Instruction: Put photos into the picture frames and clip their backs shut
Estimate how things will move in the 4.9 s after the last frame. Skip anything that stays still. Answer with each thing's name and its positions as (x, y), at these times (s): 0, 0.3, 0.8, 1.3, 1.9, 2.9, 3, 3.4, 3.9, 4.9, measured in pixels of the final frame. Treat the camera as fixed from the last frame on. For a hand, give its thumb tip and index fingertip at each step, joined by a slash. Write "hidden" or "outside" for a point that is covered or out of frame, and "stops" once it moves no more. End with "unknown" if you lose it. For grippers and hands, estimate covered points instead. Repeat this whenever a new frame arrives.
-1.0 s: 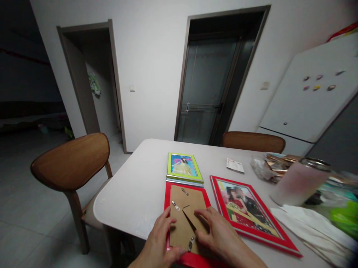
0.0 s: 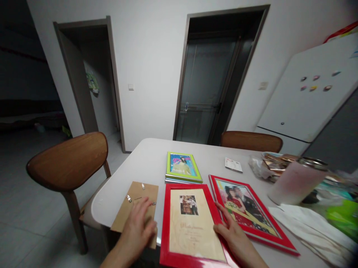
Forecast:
large brown backing board with clips: (137, 210) (137, 210) (137, 210) (137, 210) (137, 210) (137, 210) (137, 210) (137, 210) (139, 211) (191, 221)
purple wedding photo with cream back: (192, 223) (189, 213) (156, 213) (159, 215) (175, 208) (190, 219) (190, 219) (188, 220) (189, 222) hidden
left hand: (151, 222)/(154, 205) (209, 253)/(212, 220) (136, 221)/(134, 207) (146, 237)/(152, 210) (166, 211)/(166, 199) (176, 254)/(181, 235) (177, 253)/(182, 237) (155, 256)/(161, 224) (129, 234)/(133, 217) outside/(187, 241)
right hand: (215, 220)/(217, 203) (211, 212)/(215, 197) (210, 222)/(209, 210) (174, 210)/(172, 203) (191, 202)/(183, 195) (200, 204)/(194, 197) (199, 205)/(196, 202) (190, 208)/(189, 200) (149, 233)/(145, 209) (204, 221)/(201, 212)

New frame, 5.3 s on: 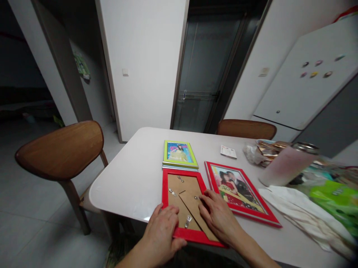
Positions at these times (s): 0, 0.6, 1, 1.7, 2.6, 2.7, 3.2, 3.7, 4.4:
red picture frame: (189, 205) (189, 205) (189, 205) (189, 205) (238, 183) (243, 184) (239, 190) stops
lime green picture frame: (180, 153) (180, 153) (180, 153) (180, 153) (180, 153) (180, 153) (180, 153) (178, 160) (197, 204)
left hand: (187, 247)/(183, 223) (183, 247)/(180, 226) (182, 249)/(180, 224) (185, 251)/(180, 215) (230, 197)/(214, 173) (229, 199)/(220, 179) (209, 204)/(203, 187) (166, 182)/(165, 182) (202, 246)/(206, 217)
right hand: (201, 205)/(198, 199) (189, 216)/(180, 203) (175, 200)/(169, 197) (179, 175)/(181, 178) (256, 185)/(245, 181) (260, 184)/(251, 181) (243, 174)/(242, 168) (174, 173)/(170, 169) (217, 195)/(217, 180)

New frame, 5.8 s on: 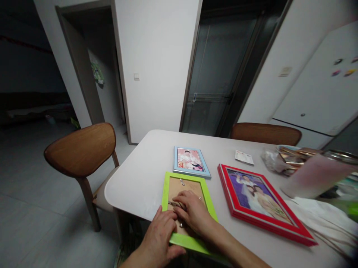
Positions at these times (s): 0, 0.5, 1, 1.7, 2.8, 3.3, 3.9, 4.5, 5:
brown backing board with clips: (190, 208) (190, 208) (190, 208) (171, 194) (145, 193) stops
photo of woman in yellow dress: hidden hidden hidden (197, 198) (171, 193) (161, 197) (161, 193) (194, 198) (194, 202)
left hand: (186, 256)/(180, 235) (188, 251)/(181, 232) (188, 246)/(182, 227) (165, 191)/(164, 182) (168, 195)/(171, 178) (142, 205)/(143, 193) (163, 219)/(169, 196) (173, 192)/(168, 183) (181, 225)/(184, 210)
right hand: (177, 207)/(173, 205) (185, 183)/(184, 182) (189, 190)/(187, 182) (195, 199)/(191, 189) (212, 198)/(214, 183) (211, 203)/(210, 193) (173, 190)/(170, 187) (210, 195)/(201, 184) (205, 192)/(199, 189)

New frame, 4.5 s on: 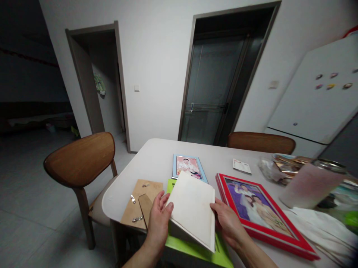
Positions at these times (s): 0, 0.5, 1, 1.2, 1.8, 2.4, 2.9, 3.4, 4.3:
brown backing board with clips: (144, 205) (144, 205) (144, 205) (144, 205) (146, 204) (190, 213) stops
left hand: (170, 203)/(166, 193) (180, 238)/(183, 221) (138, 235)/(142, 208) (133, 228)/(138, 213) (133, 223)/(135, 223) (188, 242)/(190, 231) (187, 249)/(186, 237) (187, 256)/(184, 239) (186, 255)/(184, 237)
right hand: (208, 205)/(199, 194) (204, 202)/(197, 199) (187, 204)/(185, 194) (175, 195)/(174, 187) (149, 224)/(151, 207) (207, 241)/(198, 223) (203, 227)/(197, 215) (208, 214)/(205, 215) (182, 212)/(176, 207)

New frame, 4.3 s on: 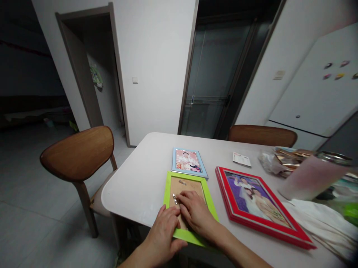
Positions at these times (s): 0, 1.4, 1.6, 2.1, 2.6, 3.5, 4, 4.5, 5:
lime green picture frame: (190, 208) (199, 195) (216, 189) (259, 195) (257, 199) stops
brown backing board with clips: (190, 205) (196, 186) hidden hidden hidden hidden hidden hidden hidden
photo of woman in yellow dress: hidden hidden (220, 184) (257, 193) (256, 198) stops
light blue picture frame: (189, 162) (189, 162) (189, 162) (189, 162) (192, 165) (184, 201) (184, 206) (186, 209) (186, 209)
small brown backing board with clips: hidden hidden hidden hidden hidden (182, 196) (183, 201) (186, 203) (186, 203)
left hand: (185, 247)/(183, 229) (198, 225)/(192, 222) (227, 216)/(202, 186) (238, 207)/(235, 188) (197, 189)/(195, 176) (170, 197)/(161, 180) (166, 225)/(159, 204) (178, 236)/(176, 225) (176, 239)/(174, 223)

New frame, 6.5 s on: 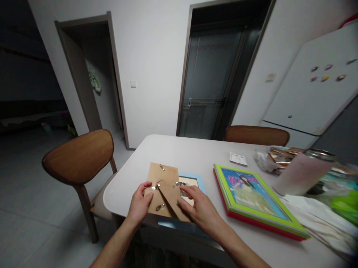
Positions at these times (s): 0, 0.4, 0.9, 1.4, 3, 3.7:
small brown backing board with clips: (164, 191) (144, 195) (137, 195) stops
pink portrait photo with cream back: (187, 194) (187, 194) (180, 202) (180, 191) (194, 204) (187, 203)
left hand: (154, 194)/(153, 185) (134, 196)/(134, 184) (173, 219)/(174, 199) (187, 214)/(192, 190) (176, 215)/(173, 197) (178, 231)/(181, 211)
right hand: (185, 200)/(181, 190) (206, 202)/(206, 185) (199, 205)/(200, 186) (200, 193)/(204, 179) unknown

